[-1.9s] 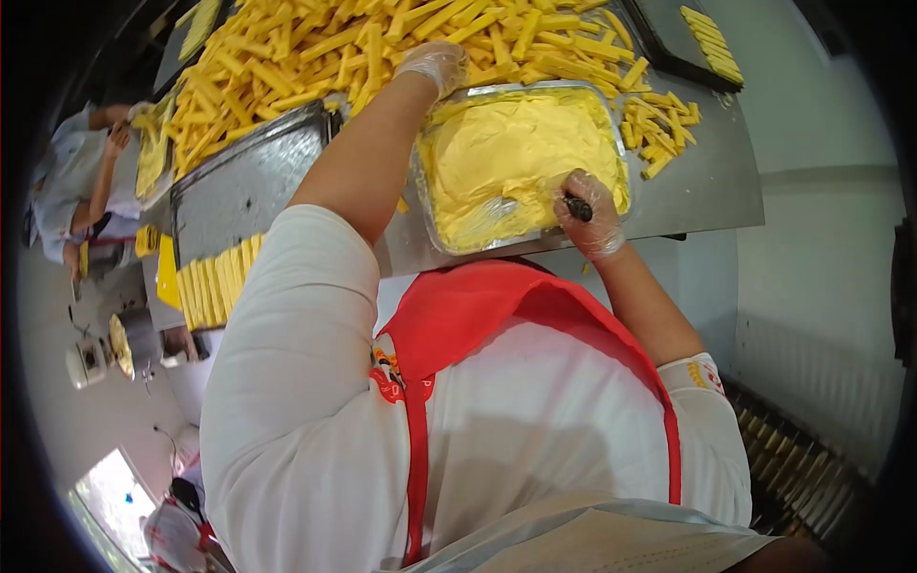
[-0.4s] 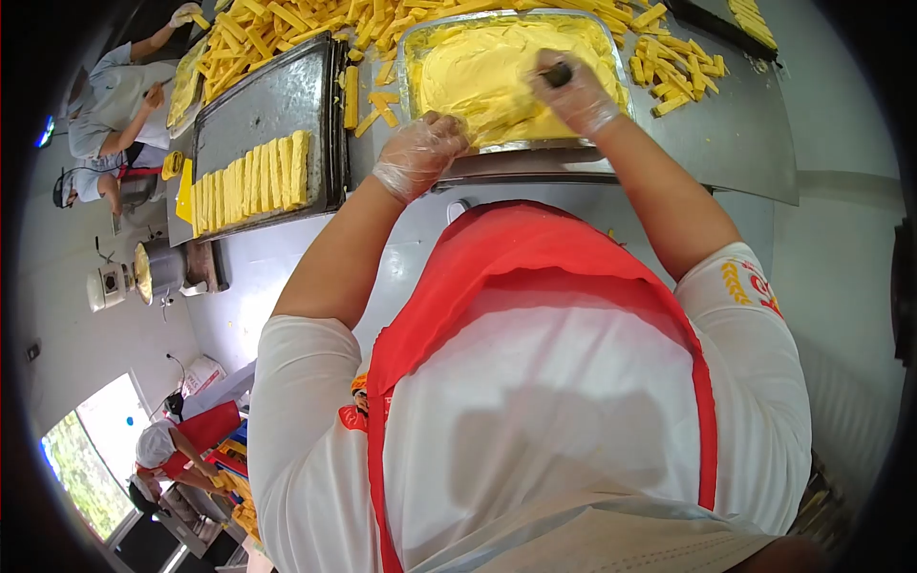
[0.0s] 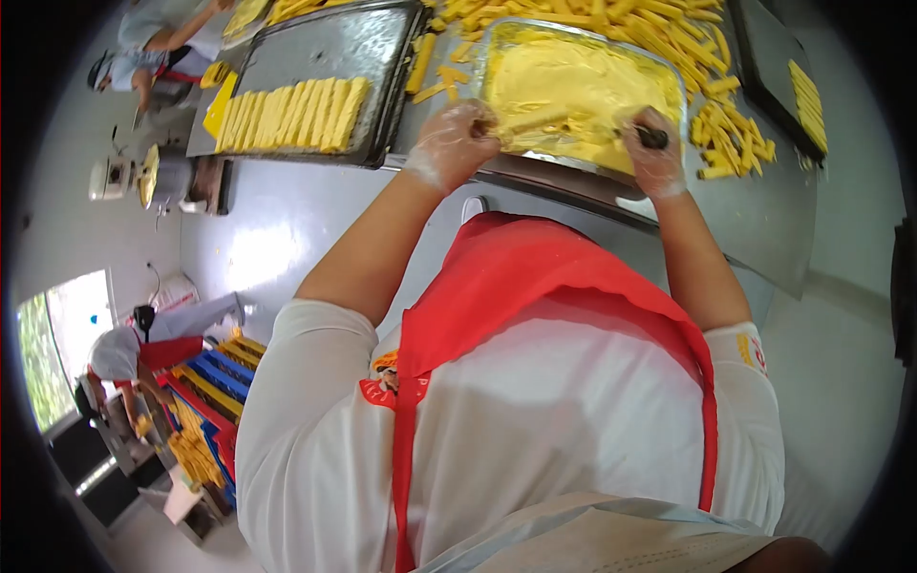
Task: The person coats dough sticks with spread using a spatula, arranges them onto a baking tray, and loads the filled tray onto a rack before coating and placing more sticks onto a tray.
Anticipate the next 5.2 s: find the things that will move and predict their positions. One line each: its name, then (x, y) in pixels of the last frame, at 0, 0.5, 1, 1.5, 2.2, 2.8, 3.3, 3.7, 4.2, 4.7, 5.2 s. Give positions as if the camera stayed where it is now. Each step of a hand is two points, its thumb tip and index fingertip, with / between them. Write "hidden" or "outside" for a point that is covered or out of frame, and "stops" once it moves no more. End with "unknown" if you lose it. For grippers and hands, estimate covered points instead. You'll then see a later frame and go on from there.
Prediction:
black-handled spatula: (630, 135) (623, 133) (597, 123) (572, 96) (626, 114) (588, 116) (607, 122) (597, 113) (593, 118) (589, 113) (637, 132)
yellow dough stick: (527, 123) (331, 104) hidden hidden hidden hidden hidden hidden hidden hidden hidden
yellow dough stick: hidden hidden hidden outside (542, 118) (535, 116) (256, 37) (251, 50) (246, 70) stops
left hand: (497, 139)/(487, 125) (324, 116)/(320, 104) (555, 4)/outside outside (505, 116)/(521, 97) (504, 114)/(500, 101) (244, 52)/(239, 53) (248, 47)/(238, 45) outside outside (378, 22)/(391, 5)
right hand: (626, 124)/(638, 131) (618, 126)/(624, 128) (590, 118)/(598, 116) (562, 98)/(567, 91) (617, 102)/(625, 114) (586, 110)/(592, 116) (608, 116)/(613, 119) (598, 104)/(604, 109) (591, 114)/(601, 115) (586, 110)/(595, 112) (639, 129)/(644, 130)

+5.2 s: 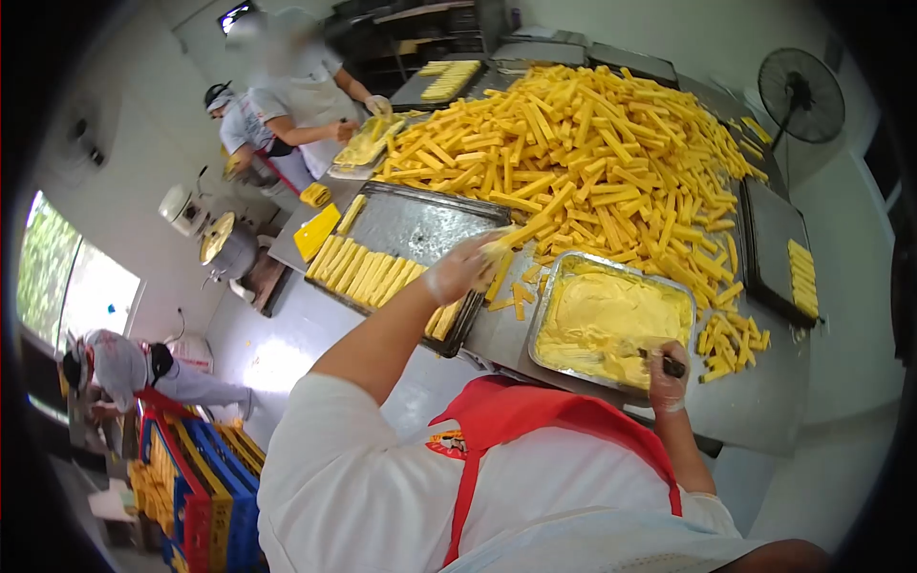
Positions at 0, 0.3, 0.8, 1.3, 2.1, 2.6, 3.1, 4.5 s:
black-handled spatula: (652, 357) (708, 348) (723, 358) (657, 359) (612, 351) (648, 342) (609, 346) (618, 340)
yellow dough stick: (521, 233) (366, 305) (350, 292) (371, 264) (557, 335) (579, 342) (576, 343) hidden
left hand: (497, 259)/(505, 242) (348, 329)/(351, 323) (324, 320)/(322, 311) (333, 282)/(336, 269) (528, 331)/(538, 320) (553, 346)/(561, 332) (556, 342)/(553, 333) (446, 161)/(445, 151)
right hand: (654, 354)/(657, 355) (724, 339)/(724, 346) (744, 349)/(742, 351) (681, 355)/(680, 360) (608, 349)/(611, 346) (643, 332)/(647, 340) (609, 337)/(617, 344) (619, 338)/(623, 339)

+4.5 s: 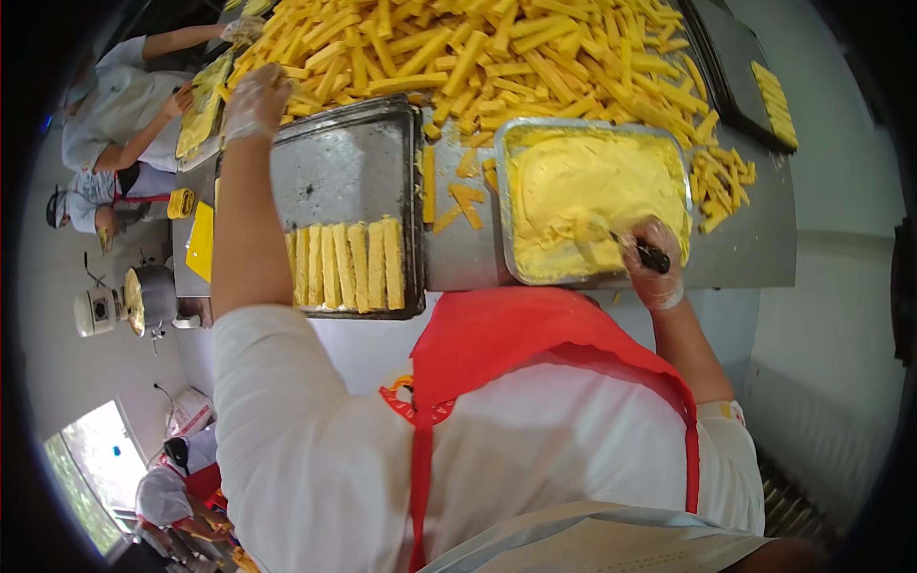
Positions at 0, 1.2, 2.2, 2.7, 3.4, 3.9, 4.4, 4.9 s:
black-handled spatula: (628, 244) (644, 240) (620, 235) (625, 245) (588, 275) (636, 263) (659, 236) (650, 239)
yellow dough stick: (291, 72) (555, 236) (232, 184) (238, 203) stops
yellow dough stick: hidden hidden hidden (327, 85) (530, 178) (560, 237) (572, 236) (242, 188)
left hand: (288, 84)/(281, 72) (535, 267)/(540, 251) (233, 190)/(219, 184) (315, 97)/(309, 91) (506, 197)/(508, 172) (544, 254)/(549, 231) (552, 259)/(542, 246) (242, 211)/(236, 214)
right hand: (627, 239)/(634, 241) (633, 240)/(642, 243) (616, 229)/(623, 232) (622, 241)/(630, 242) (587, 278)/(594, 279) (636, 255)/(641, 262) (651, 231)/(656, 236) (646, 231)/(653, 237)

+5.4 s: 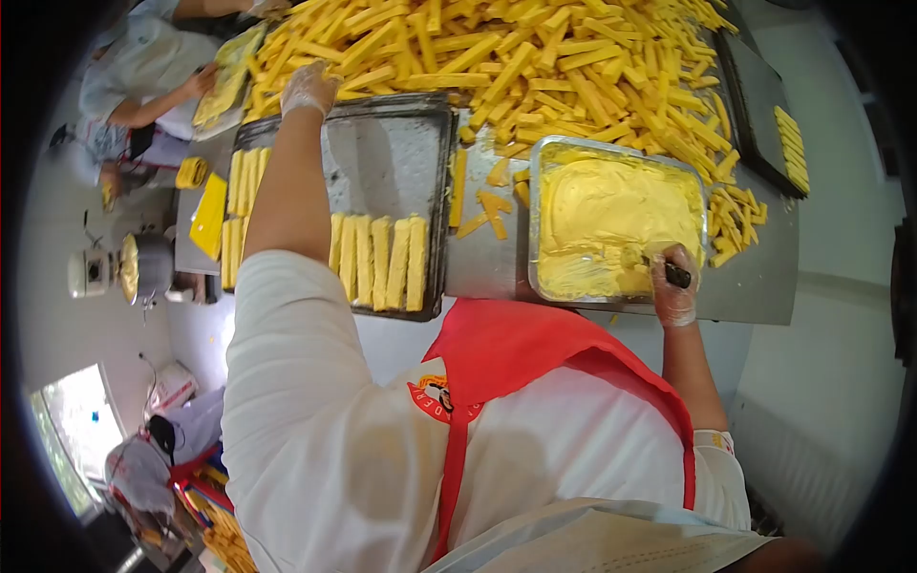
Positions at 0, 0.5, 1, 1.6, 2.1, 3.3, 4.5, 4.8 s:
black-handled spatula: (659, 266) (652, 273) (701, 269) (675, 262) (669, 267) (653, 252) (668, 269) (655, 299)
yellow dough stick: hidden (342, 17) (587, 258) (609, 268) (552, 242) hidden (277, 175) (277, 175)
yellow dough stick: hidden hidden hidden hidden hidden (442, 79) (613, 280) (597, 279)
left hand: (334, 76)/(324, 65) (365, 48)/(348, 40) (565, 274)/(565, 255) (585, 300)/(594, 292) (522, 266)/(508, 251) (398, 57)/(395, 56) (579, 297)/(586, 294) (576, 275)/(569, 262)
right hand: (657, 259)/(665, 264) (647, 271)/(654, 271) (697, 263)/(701, 264) (669, 260)/(670, 257) (662, 261)/(669, 266) (648, 251)/(655, 249) (660, 267)/(665, 266) (650, 293)/(657, 296)

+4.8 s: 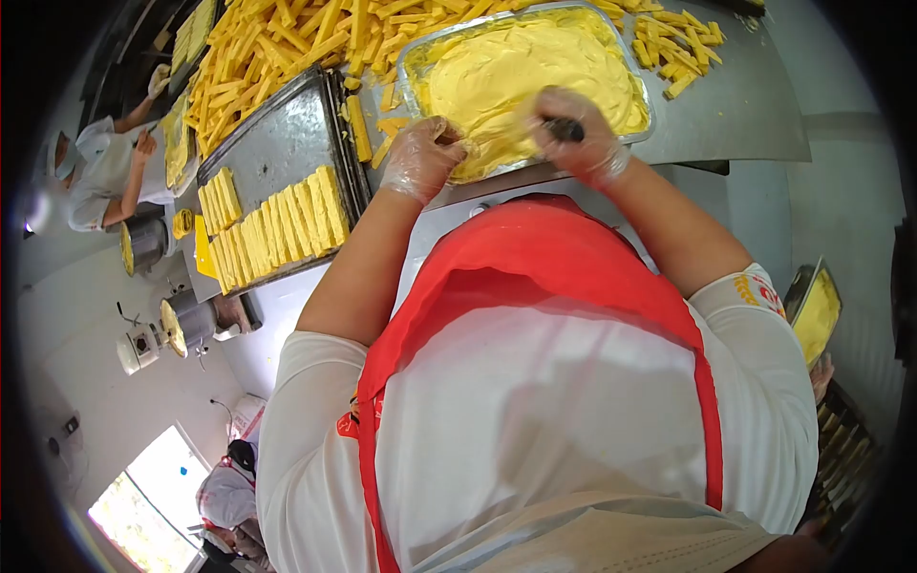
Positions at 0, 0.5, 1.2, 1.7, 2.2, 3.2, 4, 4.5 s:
black-handled spatula: (542, 129) (562, 109) (549, 108) (480, 136) (555, 102) (558, 105) (567, 111) (565, 94)
yellow dough stick: (491, 143) (223, 184) (233, 185) stops
yellow dough stick: hidden hidden (272, 51) (374, 98) (500, 127) (232, 162) (238, 177) (240, 184)
yellow dough stick: hidden hidden hidden hidden hidden hidden (316, 51) (412, 89)
left hand: (460, 147)/(452, 140) (228, 203)/(224, 204) (262, 83)/(267, 78) (326, 117)/(330, 96) (469, 148)/(467, 128) (231, 185)/(225, 187) (295, 66)/(293, 57) (366, 111)/(370, 92)
right hand: (531, 124)/(541, 124) (558, 104)/(566, 106) (547, 101)/(555, 102) (475, 145)/(480, 137) (545, 102)/(552, 100) (552, 98)/(562, 101) (565, 105)/(572, 103) (553, 91)/(559, 87)

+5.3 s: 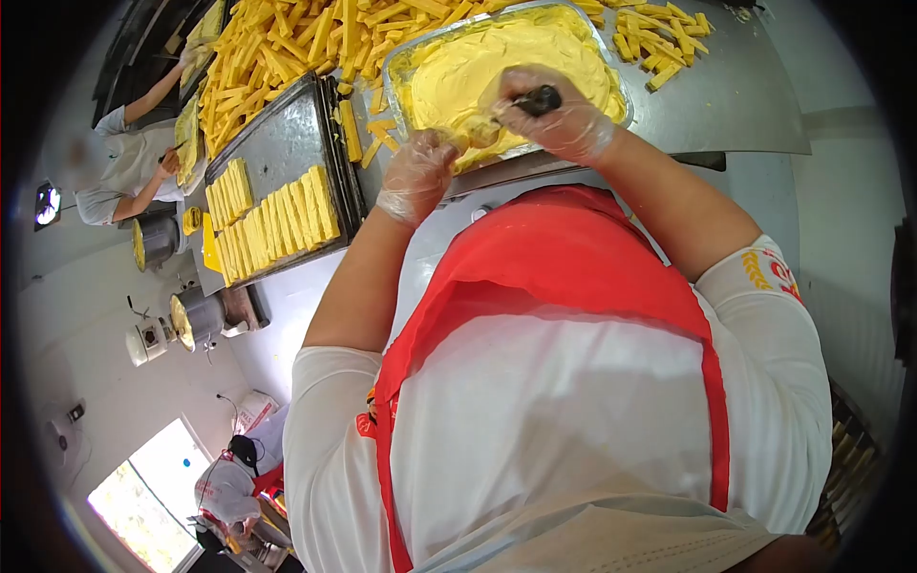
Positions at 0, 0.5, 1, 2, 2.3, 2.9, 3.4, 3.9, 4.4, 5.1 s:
black-handled spatula: (509, 110) (537, 92) (520, 96) (440, 136) (533, 63) (531, 75) (526, 92) (510, 94) (499, 94) (506, 110)
yellow dough stick: (476, 139) (453, 130) (246, 176) stops
yellow dough stick: hidden hidden hidden (251, 75) (456, 124) (476, 124) (363, 116) (255, 164) (257, 174) (257, 174)
yellow dough stick: hidden hidden hidden hidden hidden hidden hidden hidden (319, 24) (444, 128)
left hand: (447, 166)/(448, 149) (419, 158)/(409, 151) (236, 196)/(234, 200) (227, 96)/(224, 90) (414, 142)/(406, 123) (447, 160)/(449, 148) (325, 156)/(316, 150) (240, 161)/(231, 161) (316, 45)/(308, 39) (414, 138)/(417, 113)
right hand: (500, 108)/(515, 109) (526, 92)/(540, 92) (519, 91)/(520, 88) (441, 133)/(440, 127) (522, 60)/(528, 55) (519, 79)/(532, 81) (519, 89)/(527, 89) (506, 91)/(508, 88) (498, 96)/(500, 90) (504, 108)/(504, 102)

